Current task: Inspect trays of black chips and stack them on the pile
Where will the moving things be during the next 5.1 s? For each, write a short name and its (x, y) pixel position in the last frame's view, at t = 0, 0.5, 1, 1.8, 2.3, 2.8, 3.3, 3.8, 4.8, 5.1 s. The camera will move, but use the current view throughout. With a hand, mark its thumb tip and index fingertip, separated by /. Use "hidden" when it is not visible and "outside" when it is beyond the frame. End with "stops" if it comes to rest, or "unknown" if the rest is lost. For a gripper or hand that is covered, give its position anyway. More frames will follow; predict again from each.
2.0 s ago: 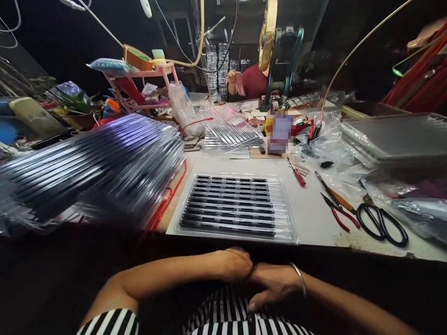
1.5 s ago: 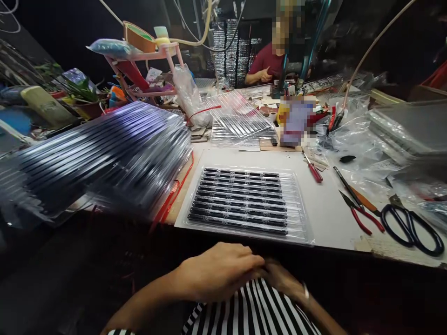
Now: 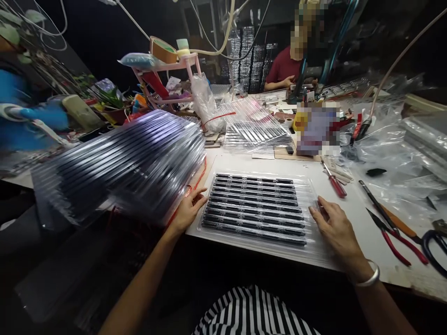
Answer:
clear ribbed plastic cover tray: (261, 209) (256, 205) (270, 186) (332, 165) (324, 164) (270, 108) (258, 125) (266, 137) (252, 210) (257, 211)
left hand: (208, 196)/(209, 189) (209, 198)/(214, 189) (204, 179)/(208, 176) (228, 163)/(230, 163) (233, 167)/(230, 166) (215, 153)/(211, 151) (211, 162)/(207, 160) (204, 167)/(201, 166) (205, 203)/(206, 196) (205, 201)/(208, 194)
right hand: (311, 206)/(314, 197) (318, 203)/(314, 193) (350, 200)/(349, 182) (390, 227)/(390, 210) (403, 195)/(409, 173) (289, 180)/(289, 183) (326, 158)/(310, 161) (362, 168)/(325, 172) (313, 227)/(315, 210) (321, 225)/(323, 207)

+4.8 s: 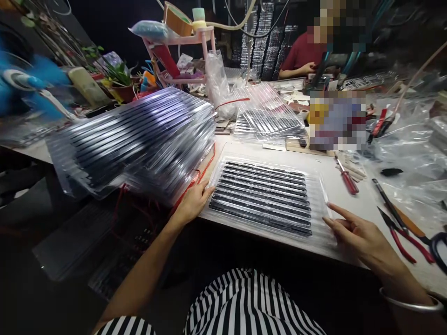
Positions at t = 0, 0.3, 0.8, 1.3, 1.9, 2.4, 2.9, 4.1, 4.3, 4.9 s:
clear ribbed plastic cover tray: (265, 196) (268, 198) (267, 198) (266, 193) (270, 195) (271, 195) (290, 179) (317, 145) (317, 143) (308, 137)
left hand: (215, 187)/(215, 181) (215, 185)/(217, 180) (213, 175)/(214, 168) (247, 184)/(242, 167) (231, 180)/(234, 171) (229, 179)/(232, 169) (220, 154)/(222, 136) (258, 204)/(257, 209) (258, 208)/(256, 213) (277, 211)/(286, 215)
right hand: (324, 218)/(325, 203) (332, 217)/(333, 201) (337, 202)/(337, 186) (275, 208)/(272, 181) (299, 202)/(296, 186) (310, 199)/(307, 185) (364, 183)/(357, 170) (379, 198)/(376, 188) (379, 197)/(375, 187) (379, 196)/(372, 182)

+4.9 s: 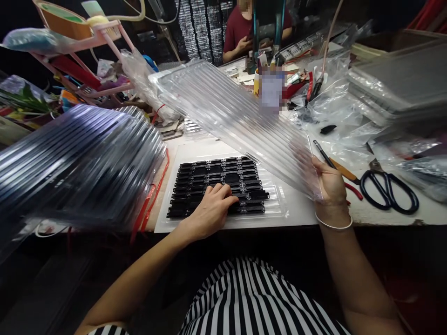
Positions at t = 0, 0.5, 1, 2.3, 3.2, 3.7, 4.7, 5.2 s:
clear ribbed plastic cover tray: (241, 121) (239, 119) (244, 124) (258, 122) (276, 131) (271, 127) (276, 129) (279, 130)
left hand: (227, 203)/(239, 203) (242, 201)/(257, 200) (217, 178)/(229, 180) (202, 166)/(216, 169) (188, 174)/(201, 175) (189, 177)/(202, 178) (161, 208)/(178, 206) (156, 219)/(176, 214)
right hand: (311, 158)/(302, 148) (312, 157)/(305, 147) (312, 159)/(303, 148) (313, 157)/(305, 146) (316, 161)/(305, 148) (314, 161)/(311, 153) unknown

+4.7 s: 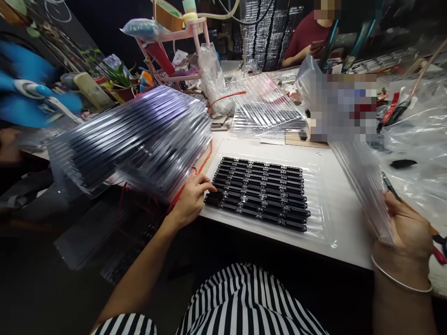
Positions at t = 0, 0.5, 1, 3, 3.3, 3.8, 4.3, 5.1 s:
clear ribbed plastic cover tray: (343, 147) (345, 149) (308, 157) (255, 187) (252, 188) (254, 192) (267, 231) (263, 193)
clear tray of black chips: (264, 194) (264, 194) (264, 194) (264, 194) (264, 194) (255, 195) (268, 234) (264, 191)
left hand: (206, 191)/(220, 194) (198, 199)/(214, 201) (198, 194)/(209, 195) (244, 193)/(243, 172) unknown

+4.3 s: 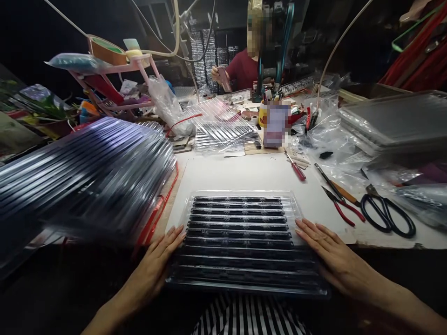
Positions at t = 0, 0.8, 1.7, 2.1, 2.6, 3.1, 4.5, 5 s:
clear ribbed plastic cover tray: (244, 242) (234, 205) (233, 203) (231, 205) (233, 204) (231, 203) (232, 204) (311, 255)
clear tray of black chips: (244, 245) (232, 204) (231, 202) (227, 203) (231, 201) (232, 201) (237, 204) (370, 284)
left hand: (173, 254)/(186, 234) (189, 178)/(187, 178) (215, 192)/(211, 177) (196, 219)/(190, 187) (198, 217)/(190, 188) (237, 217)/(229, 185) (208, 193)/(206, 178) unknown
right hand: (312, 254)/(297, 230) (268, 178)/(277, 187) (234, 203)/(230, 183) (247, 200)/(241, 183) (246, 201)/(241, 183) (239, 219)/(236, 190) (248, 204)/(248, 187) (388, 312)/(365, 276)

